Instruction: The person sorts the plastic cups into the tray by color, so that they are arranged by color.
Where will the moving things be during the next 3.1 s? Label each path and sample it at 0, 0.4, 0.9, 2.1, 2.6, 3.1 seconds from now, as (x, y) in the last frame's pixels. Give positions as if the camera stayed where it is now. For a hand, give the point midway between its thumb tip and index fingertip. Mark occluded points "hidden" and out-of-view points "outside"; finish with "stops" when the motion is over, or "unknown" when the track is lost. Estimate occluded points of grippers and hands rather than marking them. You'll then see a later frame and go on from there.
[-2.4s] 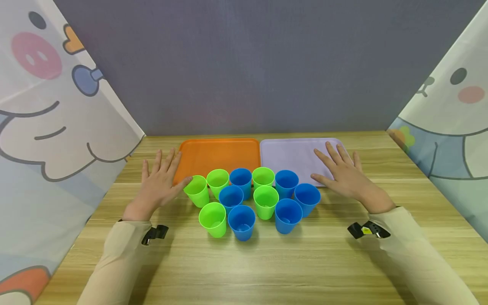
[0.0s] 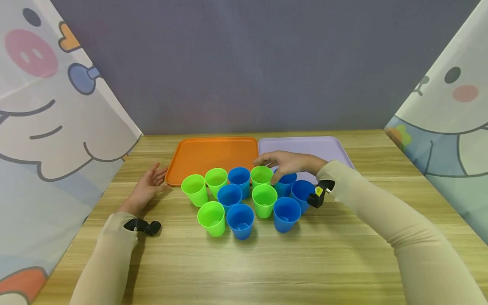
green plastic cup: (262, 177) (261, 176) (261, 176) (256, 159) (252, 150) (249, 144)
right hand: (261, 175) (261, 177) (260, 177) (256, 153) (252, 144) (248, 137)

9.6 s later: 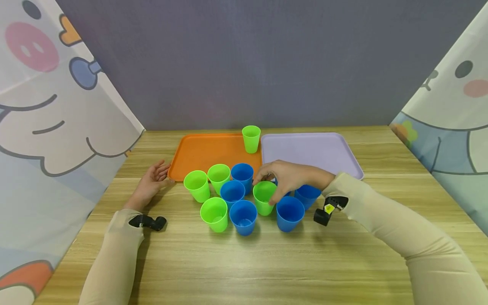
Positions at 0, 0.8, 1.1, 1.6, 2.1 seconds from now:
green plastic cup: (265, 198) (262, 177) (263, 170) (261, 156) (258, 149)
right hand: (261, 198) (258, 172) (260, 165) (258, 150) (255, 142)

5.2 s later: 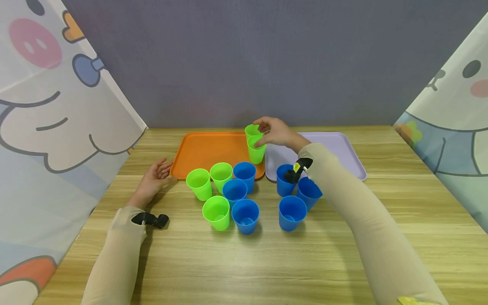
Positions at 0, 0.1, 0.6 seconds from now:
right hand: (253, 134) (252, 133) (237, 140)

